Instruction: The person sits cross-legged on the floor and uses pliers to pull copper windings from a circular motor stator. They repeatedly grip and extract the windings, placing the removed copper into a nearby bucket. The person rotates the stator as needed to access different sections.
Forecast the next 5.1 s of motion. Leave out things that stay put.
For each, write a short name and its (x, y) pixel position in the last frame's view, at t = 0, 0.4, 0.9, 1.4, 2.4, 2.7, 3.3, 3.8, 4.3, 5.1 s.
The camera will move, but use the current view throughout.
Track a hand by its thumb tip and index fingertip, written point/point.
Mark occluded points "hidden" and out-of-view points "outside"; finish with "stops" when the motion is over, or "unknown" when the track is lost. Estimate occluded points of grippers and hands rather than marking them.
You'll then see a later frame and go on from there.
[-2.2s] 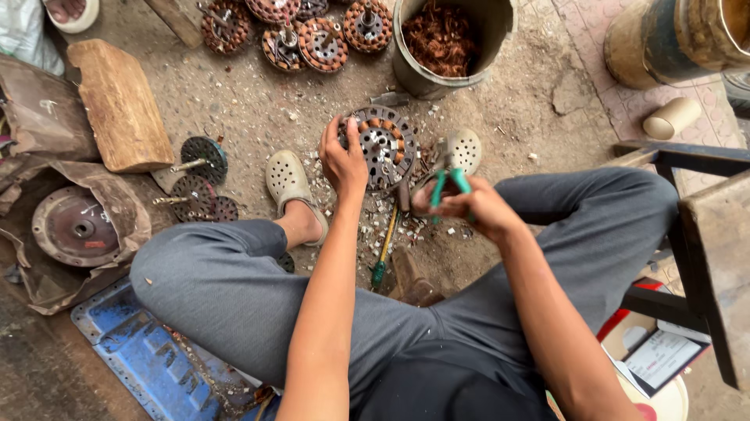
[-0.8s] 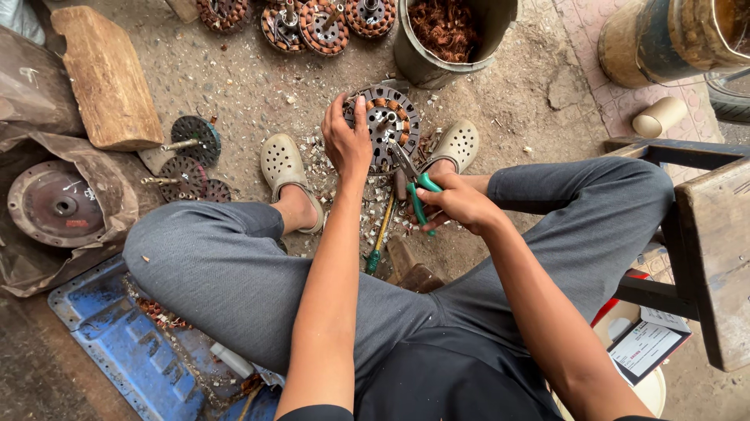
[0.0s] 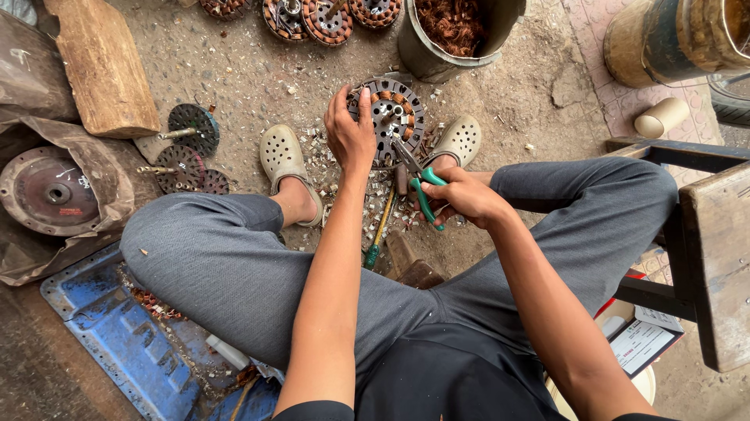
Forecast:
green-handled pliers: (421, 177) (423, 177) (448, 216) (450, 211) (453, 206) (450, 207) (418, 192) (418, 185) (427, 168) (422, 180)
round motor stator with partial copper windings: (386, 120) (385, 121) (385, 121) (386, 117) (388, 124) (390, 126) (386, 123) (382, 126) (380, 123) (375, 134)
left hand: (364, 92)/(347, 88) (364, 93)/(348, 88) (360, 92)/(344, 88) (399, 105)/(389, 97) (401, 115)/(392, 94) (394, 126)/(397, 101) (405, 119)/(404, 107) (401, 122)/(398, 102) (363, 97)/(368, 82) (371, 97)/(346, 87)
right hand: (422, 185)/(418, 195) (423, 183)/(416, 188) (451, 231)/(460, 231) (450, 227)/(447, 229) (451, 219)/(444, 217) (448, 221)/(440, 218) (417, 205)/(413, 206) (416, 199)/(423, 190) (442, 184)/(442, 178) (411, 209)/(414, 201)

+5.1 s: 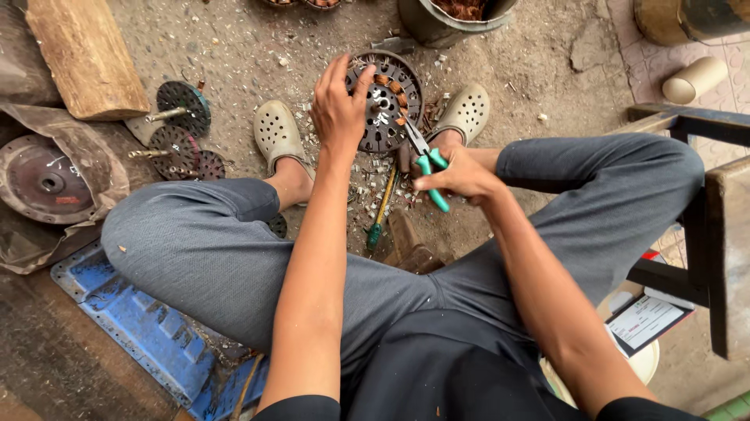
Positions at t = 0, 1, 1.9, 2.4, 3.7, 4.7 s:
green-handled pliers: (425, 156) (427, 149) (433, 137) (433, 143) (506, 77) (453, 93)
left hand: (370, 66)/(344, 55) (372, 66)/(349, 56) (373, 63)/(351, 54) (374, 65)/(351, 57) (379, 59)/(360, 53) (368, 69)/(354, 61)
right hand: (413, 187)/(418, 177) (418, 187)/(417, 167) (454, 166)/(457, 117) (431, 154)/(430, 167) (505, 108)/(522, 68) (469, 99)/(459, 74)

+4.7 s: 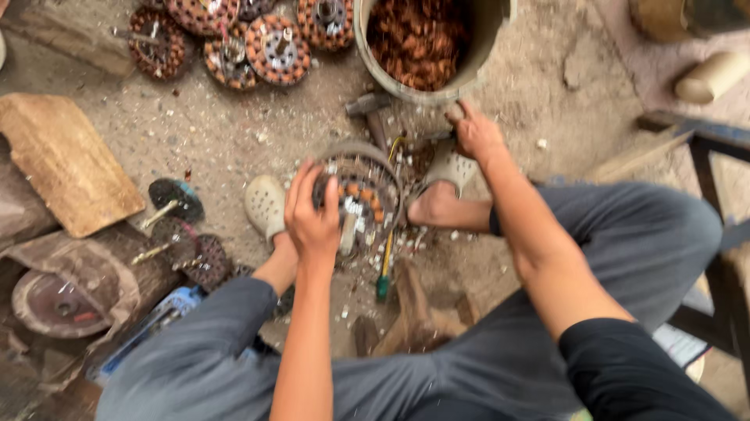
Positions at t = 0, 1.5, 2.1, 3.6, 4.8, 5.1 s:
green-handled pliers: (445, 136) (482, 252) (432, 279) (433, 237) (400, 254) (385, 259)
round motor stator with partial copper windings: (354, 208) (382, 165) (369, 167) (358, 178) stops
left hand: (331, 181)/(319, 169) (345, 147)/(318, 140) (352, 153)/(311, 144) (348, 159)/(314, 139) stops
right hand: (463, 140)/(449, 115) (471, 281)/(465, 246) (442, 320)/(420, 282) (438, 255)/(422, 251) (408, 263)/(397, 253) (393, 266)/(380, 266)

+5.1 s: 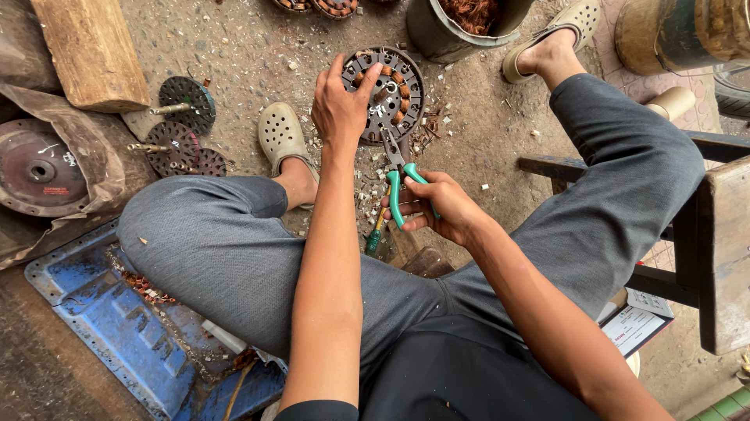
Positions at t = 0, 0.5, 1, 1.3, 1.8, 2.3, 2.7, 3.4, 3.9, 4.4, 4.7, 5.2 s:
green-handled pliers: (400, 171) (398, 166) (405, 167) (403, 167) (406, 164) (421, 171) (439, 179) (434, 155) (419, 139) (422, 156) (412, 204) (541, 61)
small copper coil: hidden hidden hidden hidden hidden hidden (396, 118) (396, 119) (393, 116) (404, 123) (389, 180) (544, 12)
right hand: (409, 176)/(391, 181) (406, 168)/(392, 178) (411, 175)/(402, 182) (409, 172)/(400, 180) (409, 172)/(407, 183) (433, 179)/(423, 186) (440, 198)/(440, 196) (440, 170)/(438, 162) (430, 155)/(435, 154) (420, 154)/(415, 168) (417, 218)/(409, 229) (524, 92)/(518, 83)

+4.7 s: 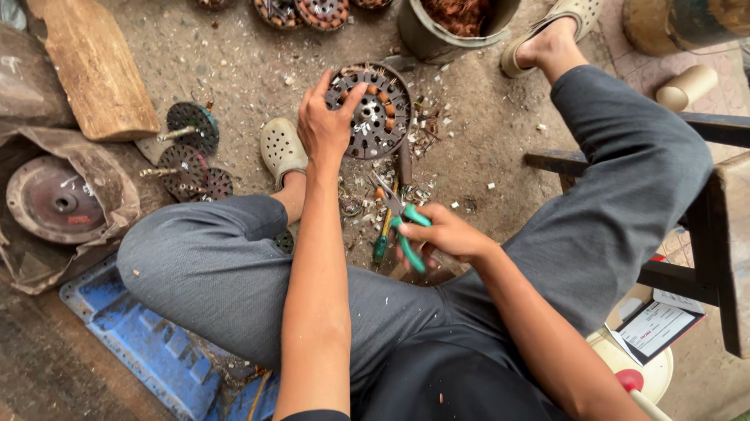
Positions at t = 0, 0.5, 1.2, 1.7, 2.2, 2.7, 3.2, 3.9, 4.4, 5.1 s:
green-handled pliers: (402, 215) (523, 64) (435, 141) (418, 164) (408, 158) (429, 176) (494, 99) (371, 184) (425, 166) (403, 182)
small copper coil: (380, 192) (526, 12) hidden hidden hidden hidden hidden hidden hidden hidden
small copper coil: hidden hidden (384, 133) (384, 133) (384, 133) (421, 122) hidden hidden hidden hidden
left hand: (364, 87)/(328, 70) (369, 81)/(332, 67) (376, 94)/(330, 57) (379, 87)/(330, 53) (377, 88)/(331, 58) (376, 87)/(329, 60) (382, 82)/(333, 54) (340, 64)/(329, 56) stops
right hand: (407, 229)/(401, 240) (508, 97)/(502, 88) (437, 173)/(430, 154) (420, 184)/(422, 177) (417, 170)/(415, 152) (425, 173)/(407, 181) (487, 101)/(494, 102) (370, 185)/(367, 194) (413, 169)/(408, 169) (401, 188)/(398, 198)

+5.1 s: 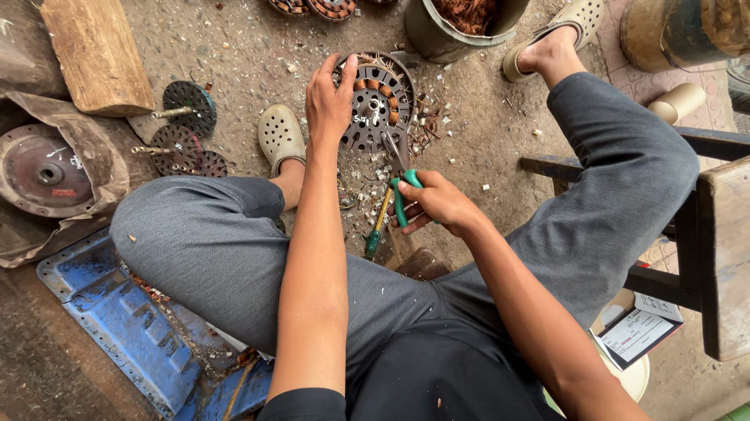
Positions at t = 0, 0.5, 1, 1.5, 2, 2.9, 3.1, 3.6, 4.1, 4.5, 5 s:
green-handled pliers: (403, 178) (408, 170) (401, 167) (400, 170) (399, 169) (387, 192) (414, 184) (432, 175) (434, 178) (411, 183) (413, 173)
left hand: (351, 59)/(334, 54) (371, 74)/(335, 53) (367, 76)/(328, 60) (363, 79)/(323, 66) (368, 82)/(320, 63) (366, 73)/(322, 62) (375, 75)/(330, 55) (312, 56)/(318, 60) (344, 61)/(336, 80) (347, 60)/(337, 62) (354, 74)/(335, 74)
right hand: (401, 183)/(397, 193) (408, 198)/(412, 145) (401, 188)/(406, 143) (392, 207)/(397, 149) (409, 189)/(395, 138) (395, 219)/(388, 164) (418, 212)/(408, 177) (430, 206)/(423, 173) (431, 217)/(423, 179) (417, 217)/(407, 177) (420, 193)/(416, 162)

